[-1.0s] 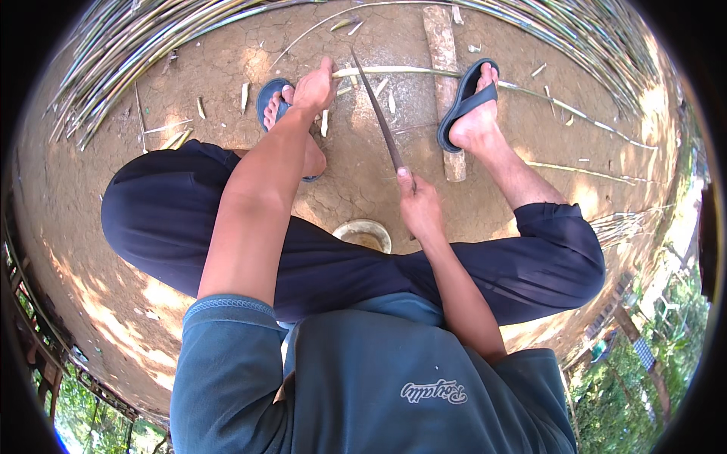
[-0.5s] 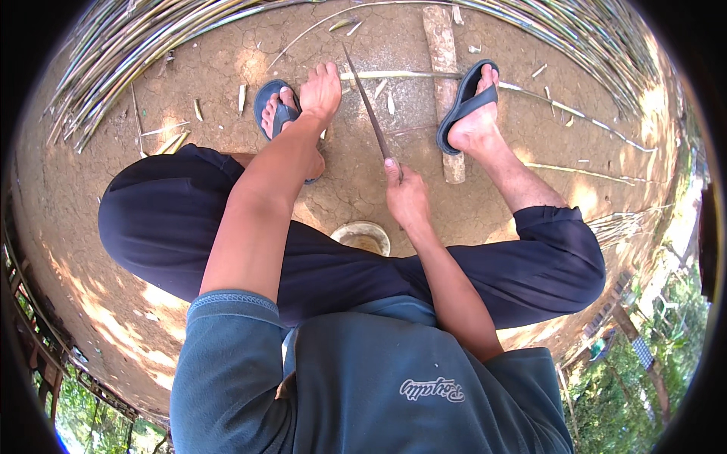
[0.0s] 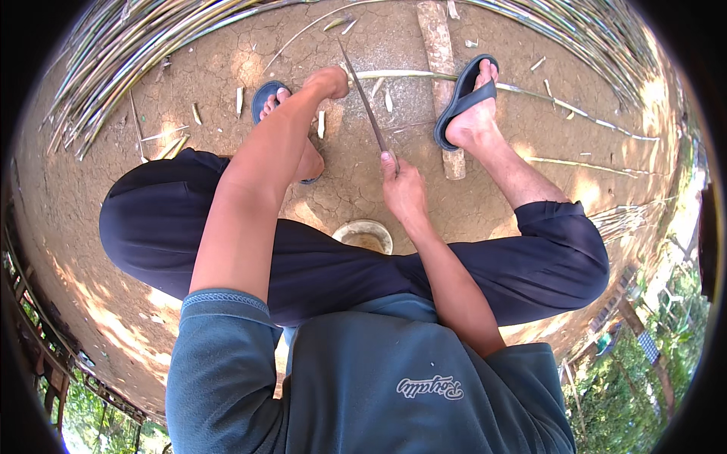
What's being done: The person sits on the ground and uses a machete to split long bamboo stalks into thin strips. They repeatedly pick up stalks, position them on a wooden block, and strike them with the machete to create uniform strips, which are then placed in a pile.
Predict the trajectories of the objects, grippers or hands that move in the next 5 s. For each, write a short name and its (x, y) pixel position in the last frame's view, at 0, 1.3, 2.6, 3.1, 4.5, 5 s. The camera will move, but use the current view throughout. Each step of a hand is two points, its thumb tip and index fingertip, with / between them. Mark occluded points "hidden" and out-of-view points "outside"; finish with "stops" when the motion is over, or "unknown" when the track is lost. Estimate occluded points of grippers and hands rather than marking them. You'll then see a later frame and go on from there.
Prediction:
hand saw: (370, 113) (362, 117) (358, 107) (354, 102) (459, 112) (392, 111)
long bamboo stalk: (502, 86) (498, 82) (497, 77) (497, 78) (543, 62) (580, 76)
left hand: (332, 89)/(328, 91) (343, 115)/(338, 108) (340, 114)/(332, 104) (340, 113)/(334, 106) (343, 32)/(338, 29) (374, 43)/(344, 38)
right hand: (385, 156)/(391, 167) (375, 159)/(380, 168) (369, 137)/(374, 148) (367, 130)/(372, 137) (410, 162)/(417, 160) (394, 154)/(424, 151)

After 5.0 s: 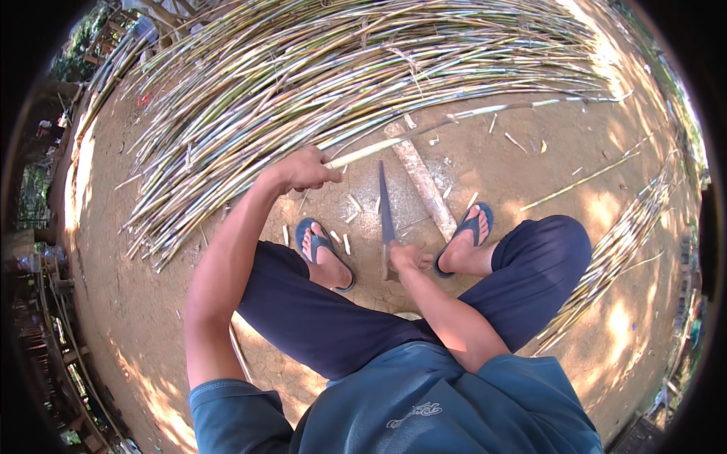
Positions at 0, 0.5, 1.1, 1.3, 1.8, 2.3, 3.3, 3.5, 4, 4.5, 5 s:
long bamboo stalk: (466, 113) (472, 156) (451, 145) (448, 139) (467, 115) (627, 110) (599, 258) (599, 279) (600, 279) hidden hidden
left hand: (335, 177)/(321, 180) (371, 236)/(360, 231) (344, 219)/(339, 218) (336, 205)/(332, 205) (367, 214)/(357, 226) (397, 226)/(388, 232) (384, 258)/(376, 252) (387, 254)/(381, 247) (376, 257)/(367, 252) (378, 261)/(370, 248) (409, 355)/(417, 351)
right hand: (398, 248)/(421, 239) (394, 212)/(416, 201) (371, 196)/(393, 183) (363, 184)/(383, 171) (362, 158)/(395, 148) (611, 132)/(612, 124) (550, 314)/(535, 322) (561, 316)/(548, 324) (552, 322)/(543, 332) (530, 295)/(540, 297) (565, 210)/(567, 208)

